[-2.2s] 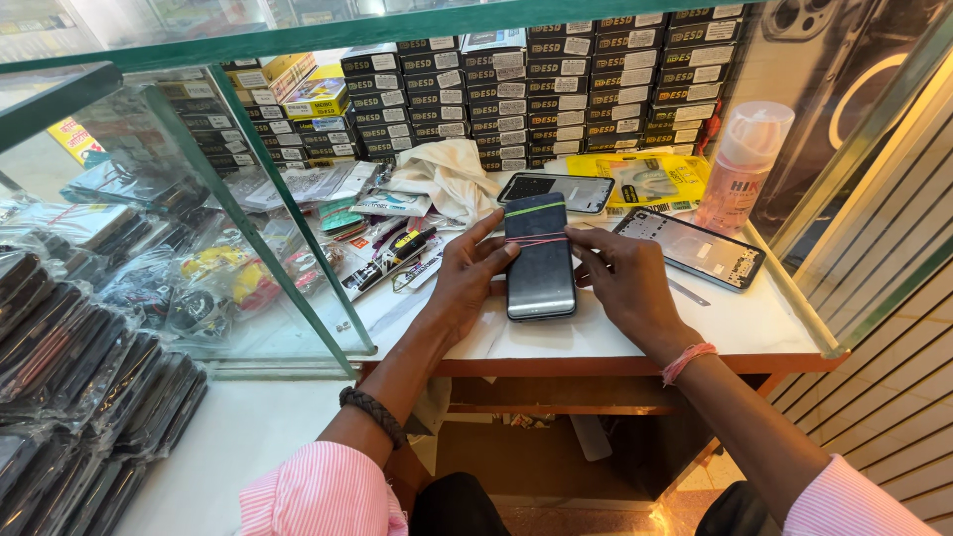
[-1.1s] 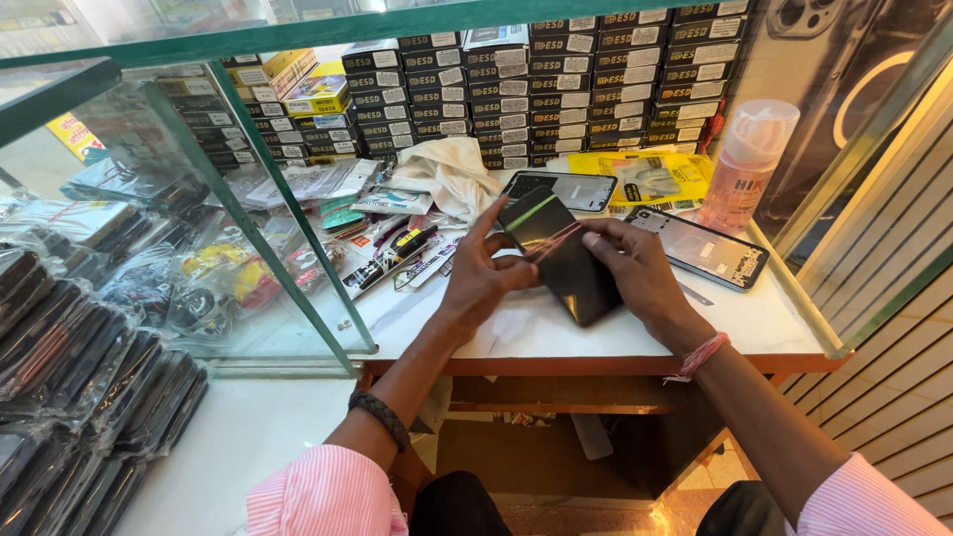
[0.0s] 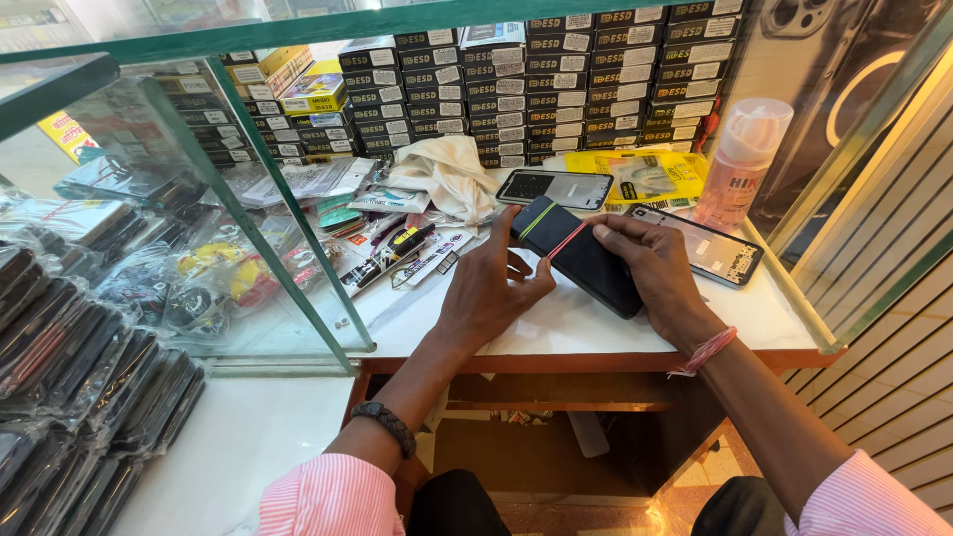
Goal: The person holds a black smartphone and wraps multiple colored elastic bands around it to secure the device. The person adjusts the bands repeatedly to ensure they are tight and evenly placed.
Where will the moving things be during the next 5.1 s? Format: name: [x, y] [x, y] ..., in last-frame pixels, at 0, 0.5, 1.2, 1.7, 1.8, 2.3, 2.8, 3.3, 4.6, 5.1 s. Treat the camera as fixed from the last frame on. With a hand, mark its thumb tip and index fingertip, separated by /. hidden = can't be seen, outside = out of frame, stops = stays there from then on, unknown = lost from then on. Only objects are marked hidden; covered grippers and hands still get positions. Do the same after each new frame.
black smartphone: [581, 258] [582, 258] [635, 206] [617, 221] [619, 220] [598, 226] [572, 203] [567, 275] [602, 281] [601, 275]
red rubber band: [567, 240] [569, 242] [626, 181] [616, 200] [618, 199] [595, 204] [587, 197] [577, 296] [612, 297] [606, 290]
left hand: [549, 268]/[517, 207] [548, 270]/[519, 206] [542, 269]/[555, 233] [543, 275]/[558, 255] [546, 271]/[550, 262] [586, 290]/[555, 284] [510, 188]/[516, 216] [540, 213]/[535, 242] [563, 238]/[565, 212] [550, 250]/[561, 250]
right hand: [600, 231]/[585, 228] [603, 234]/[584, 224] [644, 203]/[638, 238] [598, 232]/[609, 216] [596, 231]/[611, 219] [606, 224]/[601, 215] [616, 209]/[634, 198] [565, 271]/[562, 267] [600, 228]/[582, 255] [599, 227]/[581, 249]

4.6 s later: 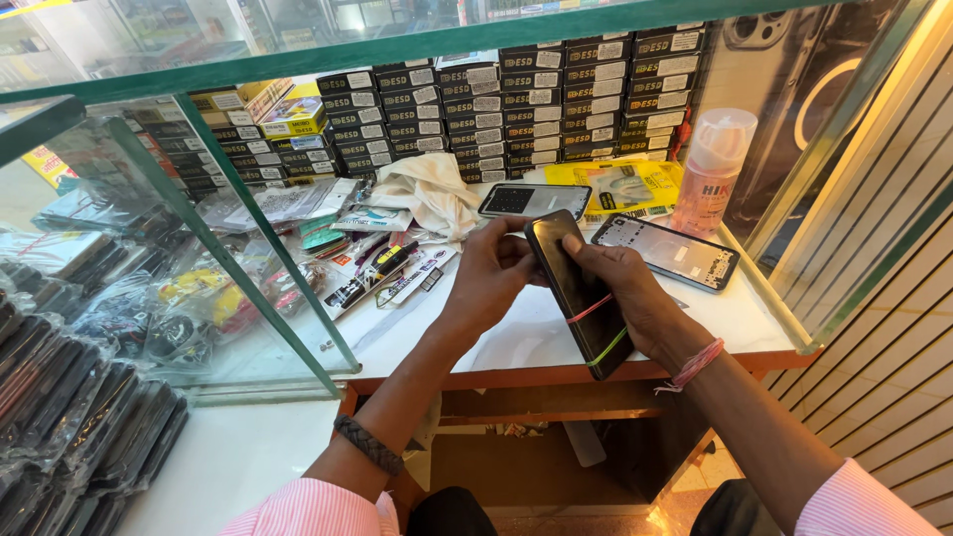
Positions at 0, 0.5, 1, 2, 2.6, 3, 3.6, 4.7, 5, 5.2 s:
black smartphone: [579, 295] [578, 289] [575, 296] [574, 291] [569, 329] [563, 329] [541, 318] [628, 241] [601, 255] [584, 262]
yellow rubber band: hidden hidden hidden [515, 248] [525, 292] [520, 275] [508, 297] [625, 215] [548, 219] [552, 233]
red rubber band: [590, 310] [584, 304] [582, 310] [579, 306] [576, 346] [566, 339] [569, 314] [629, 260] [598, 277] [579, 293]
left hand: [540, 254]/[541, 228] [528, 266]/[539, 266] [536, 262]/[546, 260] [486, 230]/[496, 249] [551, 267]/[550, 239] [538, 255]/[534, 231] [495, 238]/[511, 267] [557, 276]/[572, 309] [540, 215]/[537, 186] [553, 217]/[533, 190]
right hand: [574, 243]/[560, 270] [572, 243]/[557, 264] [565, 250]/[551, 271] [567, 245]/[561, 267] [541, 301]/[530, 302] [536, 305]/[529, 288] [531, 353]/[539, 280] [637, 211]/[623, 239] [585, 236]/[596, 240] [552, 265]/[580, 245]

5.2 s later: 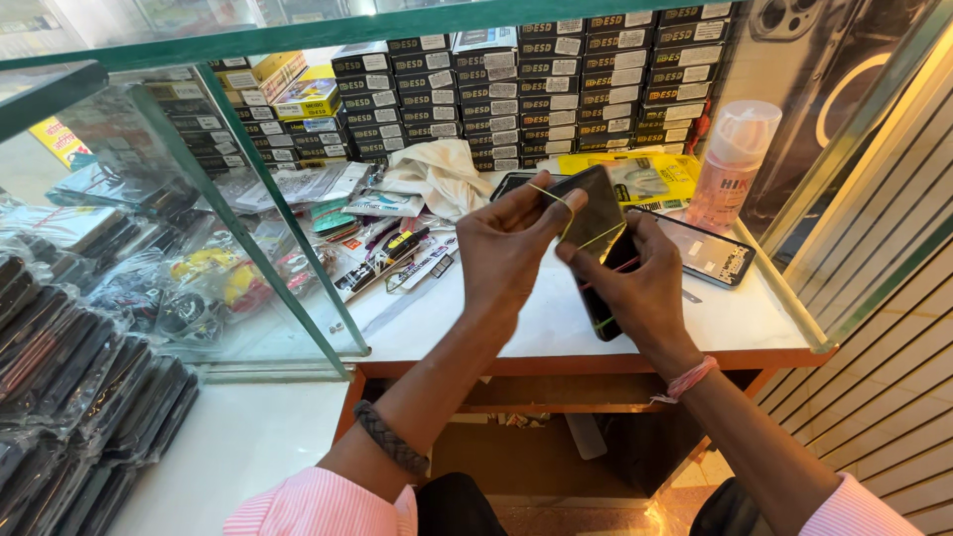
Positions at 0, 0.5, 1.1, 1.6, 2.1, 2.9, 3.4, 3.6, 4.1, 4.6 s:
black smartphone: [599, 250] [545, 304] [553, 301] [656, 232] [600, 257] [598, 265] [604, 255] [607, 252] [604, 257] [628, 242]
yellow rubber band: [567, 219] [532, 287] [540, 284] [652, 208] [587, 236] [579, 249] [591, 239] [592, 232] [586, 238] [590, 226]
red rubber band: [593, 281] [574, 310] [580, 300] [654, 253] [607, 275] [610, 286] [616, 275] [618, 271] [615, 277] [632, 261]
left hand: [570, 202]/[549, 175] [548, 252]/[550, 253] [541, 241]/[534, 260] [529, 295]/[513, 300] [579, 245]/[576, 227] [582, 272]/[564, 245] [577, 259]/[576, 249] [588, 249]/[585, 234] [587, 262]/[573, 249] [522, 231]/[517, 265]
right hand: [566, 251]/[595, 233] [522, 340]/[548, 278] [525, 336]/[553, 276] [665, 209]/[633, 230] [605, 220]/[594, 271] [600, 239]/[581, 269] [617, 222]/[589, 271] [621, 220]/[591, 264] [608, 221]/[595, 273] [637, 209]/[618, 258]

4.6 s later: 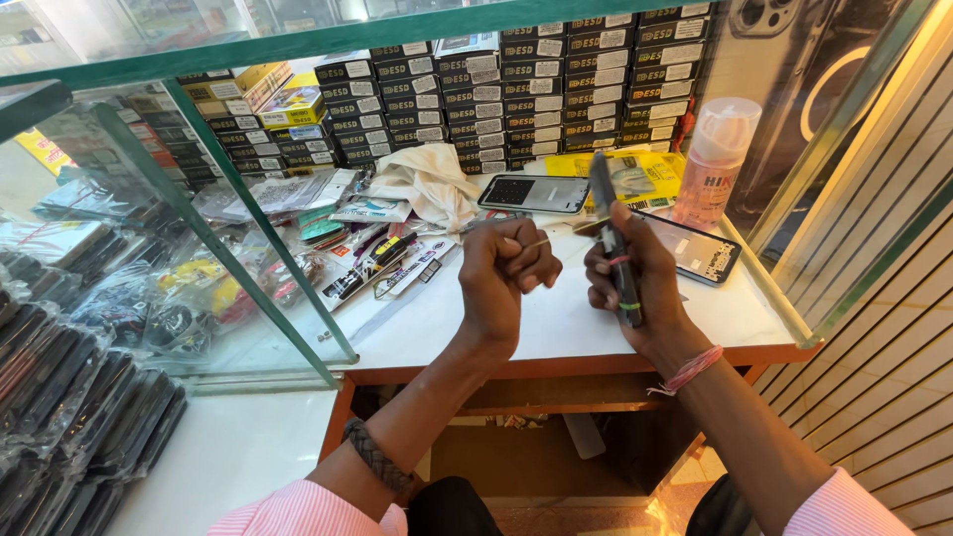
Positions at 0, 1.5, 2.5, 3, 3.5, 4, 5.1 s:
black smartphone: [616, 241] [522, 322] [530, 301] stops
yellow rubber band: [578, 226] [496, 311] [509, 301] stops
red rubber band: [621, 261] hidden [554, 298] stops
left hand: [510, 233]/[506, 268] [514, 262]/[504, 281] [486, 221]/[513, 264] [493, 232]/[497, 272] [491, 234]/[496, 267] [494, 233]/[491, 271] [501, 235]/[492, 267]
right hand: [625, 208]/[607, 257] [495, 354]/[515, 291] [547, 343]/[540, 272] stops

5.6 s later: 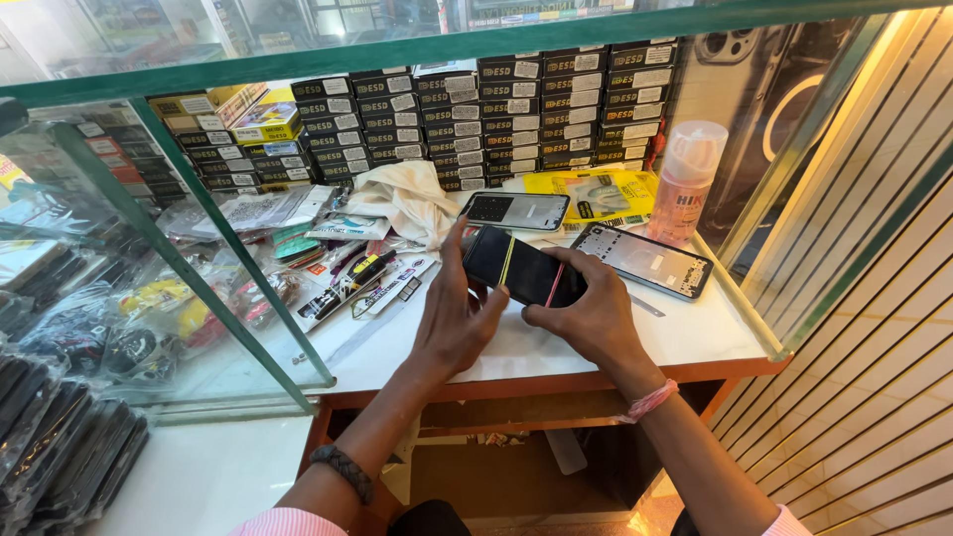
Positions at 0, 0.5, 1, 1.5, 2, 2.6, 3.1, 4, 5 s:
black smartphone: [530, 272] [532, 279] [531, 280] [530, 276] [511, 310] [511, 313] [512, 313] [516, 267] [524, 275]
yellow rubber band: [506, 262] [503, 270] [497, 266] [497, 265] [473, 305] [474, 311] [473, 314] [478, 274] [525, 312]
red rubber band: [554, 284] [554, 288] [555, 289] [556, 287] [533, 310] [536, 311] [537, 312] [539, 263] [527, 251]
left hand: [501, 289]/[463, 220] [495, 303]/[469, 229] [484, 296]/[471, 234] [497, 300]/[475, 218] [468, 249]/[476, 278] [471, 253]/[471, 277] [475, 252]/[472, 279] [488, 241]/[484, 271] [511, 268]/[490, 255]
right hand: [529, 315]/[549, 257] [529, 320]/[546, 264] [529, 319]/[548, 264] [528, 322]/[547, 259] [523, 352]/[515, 285] [524, 354]/[514, 283] [526, 356]/[514, 286] [534, 304]/[566, 228] [552, 265]/[569, 254]

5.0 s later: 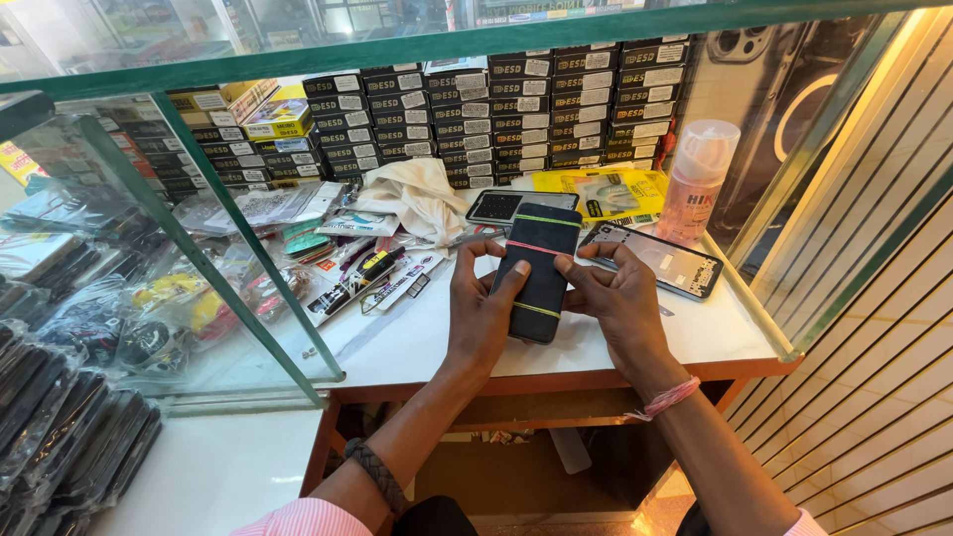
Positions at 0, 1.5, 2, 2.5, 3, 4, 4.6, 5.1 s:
black smartphone: [536, 272] [612, 261] [599, 271] [595, 276] [574, 297] [552, 294] [550, 294] [583, 279]
yellow rubber band: [536, 310] [609, 302] [595, 315] [590, 320] [578, 346] [563, 333] [559, 334] [579, 315]
red rubber band: [539, 249] [613, 237] [598, 247] [594, 251] [568, 278] [543, 272] [534, 273] [578, 254]
left hand: [523, 265]/[502, 252] [477, 231]/[469, 234] [468, 223]/[457, 214] [475, 214]/[450, 210] [517, 210]/[537, 205] [498, 225]/[520, 254] [499, 224]/[516, 259] [565, 241]/[551, 257]
right hand: [564, 263]/[581, 252] [634, 241]/[605, 246] [622, 234]/[592, 243] [618, 233]/[587, 240] [586, 240]/[563, 246] [581, 248]/[580, 245] [564, 266]/[569, 259] [598, 247]/[596, 249]

